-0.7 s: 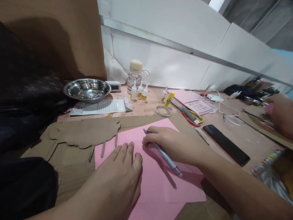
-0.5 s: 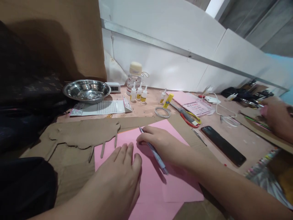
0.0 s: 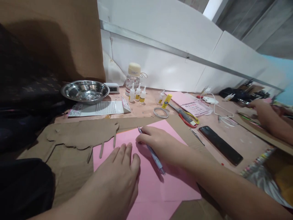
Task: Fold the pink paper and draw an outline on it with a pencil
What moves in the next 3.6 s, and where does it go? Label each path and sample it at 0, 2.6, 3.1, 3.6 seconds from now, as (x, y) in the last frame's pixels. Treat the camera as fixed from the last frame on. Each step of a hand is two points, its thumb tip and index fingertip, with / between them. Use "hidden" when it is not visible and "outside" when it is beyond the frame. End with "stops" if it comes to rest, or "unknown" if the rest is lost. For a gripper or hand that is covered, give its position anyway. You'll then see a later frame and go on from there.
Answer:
purple mechanical pencil: (152, 152) hidden (175, 136) (173, 137)
folded pink paper: (150, 174) (155, 169) (146, 161) (146, 161)
left hand: (144, 182)/(147, 158) (136, 172)/(139, 157) unknown

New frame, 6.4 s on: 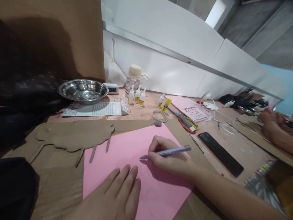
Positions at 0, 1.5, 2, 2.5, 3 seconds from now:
purple mechanical pencil: (167, 152) (163, 148) (163, 148) stops
right hand: (146, 159)/(152, 155) (143, 151)/(152, 152) (143, 148)/(151, 149) stops

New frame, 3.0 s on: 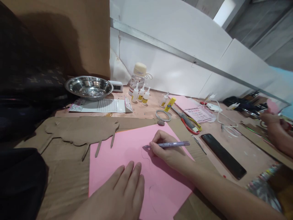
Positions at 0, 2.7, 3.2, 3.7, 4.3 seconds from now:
purple mechanical pencil: (167, 145) (184, 140) (177, 148) (179, 148) (180, 146)
folded pink paper: (143, 169) (125, 171) (143, 168) (145, 170) (147, 170)
right hand: (147, 144)/(155, 146) (165, 139)/(165, 142) (171, 141)/(168, 143) (170, 141)/(172, 143) (172, 140)/(173, 143)

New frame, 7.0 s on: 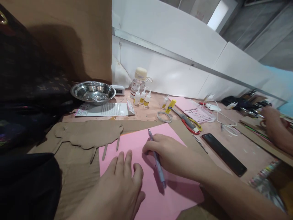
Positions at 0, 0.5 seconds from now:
right hand: (151, 152)/(144, 157) (152, 156)/(148, 162)

